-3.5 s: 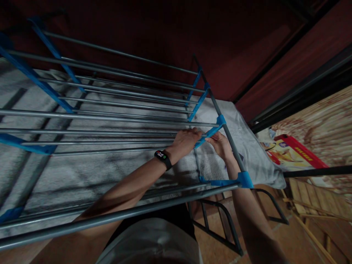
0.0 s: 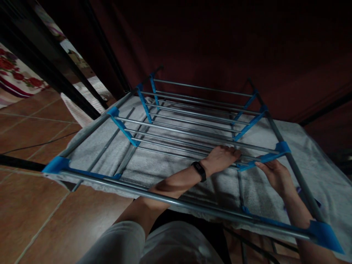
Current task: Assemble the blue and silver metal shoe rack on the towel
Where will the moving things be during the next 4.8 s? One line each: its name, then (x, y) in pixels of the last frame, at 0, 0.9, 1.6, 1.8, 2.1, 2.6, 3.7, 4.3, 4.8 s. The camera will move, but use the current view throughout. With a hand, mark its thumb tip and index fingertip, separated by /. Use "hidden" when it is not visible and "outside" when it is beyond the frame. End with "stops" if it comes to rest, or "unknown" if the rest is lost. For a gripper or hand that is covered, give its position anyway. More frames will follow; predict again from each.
blue and silver shoe rack: (190, 143) (185, 138) (185, 142) (185, 142) (185, 142) (185, 142) (182, 143) stops
silver metal rod: (186, 144) (182, 142) (183, 145) (183, 145) (183, 145) (183, 145) (182, 153) stops
left hand: (239, 159)/(237, 156) (227, 168)/(236, 169) (168, 178)/(174, 169) (145, 199)/(154, 188) (89, 199)/(93, 196) (117, 150)/(123, 148) (136, 150)/(137, 146) (138, 148)/(138, 146) (139, 148)/(138, 146)
right hand: (255, 162)/(258, 164) (255, 161)/(257, 161) (271, 199)/(271, 194) (280, 234)/(278, 230) (206, 249)/(201, 248) (160, 170)/(153, 168) (146, 151)/(147, 150) (144, 151)/(139, 145) (140, 149)/(138, 146)

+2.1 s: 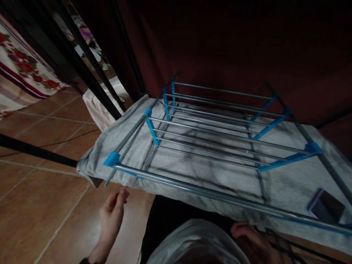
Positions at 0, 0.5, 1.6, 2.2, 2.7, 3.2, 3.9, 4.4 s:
silver metal rod: (205, 145) (205, 145) (203, 152) stops
left hand: (125, 192)/(127, 190) (145, 147)/(147, 146) (158, 149)/(158, 145) (160, 147)/(159, 144) stops
right hand: (243, 241)/(237, 240) (185, 167)/(178, 165) (167, 150)/(168, 149) (166, 149)/(160, 144) (163, 148)/(159, 144) unknown

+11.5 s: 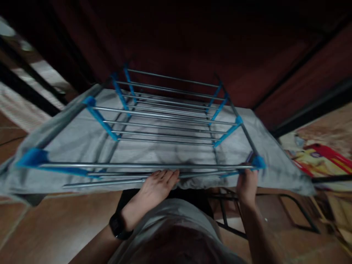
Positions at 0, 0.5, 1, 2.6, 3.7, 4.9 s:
left hand: (174, 182)/(179, 173) (174, 176)/(180, 171) (176, 176)/(181, 169) (178, 179)/(184, 173) (154, 175)/(157, 171) (75, 189)/(62, 186)

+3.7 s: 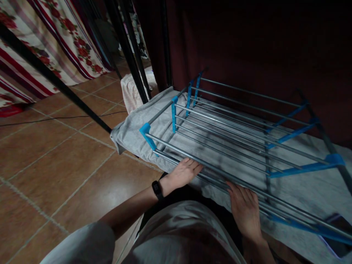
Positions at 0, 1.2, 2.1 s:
left hand: (198, 171)/(201, 169) (149, 154)/(144, 149) (140, 135)/(151, 142)
right hand: (231, 193)/(226, 184) (209, 181)/(202, 172) (194, 173)/(190, 165)

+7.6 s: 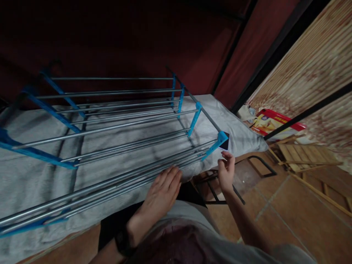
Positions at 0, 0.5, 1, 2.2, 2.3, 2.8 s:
left hand: (176, 185)/(182, 173) (193, 159)/(197, 151) (200, 156)/(202, 152) (197, 157)/(200, 155) stops
right hand: (220, 162)/(220, 155) (211, 154)/(211, 145) (210, 153)/(209, 148) (225, 134)/(210, 141) (220, 133)/(205, 140) (221, 133)/(200, 141)

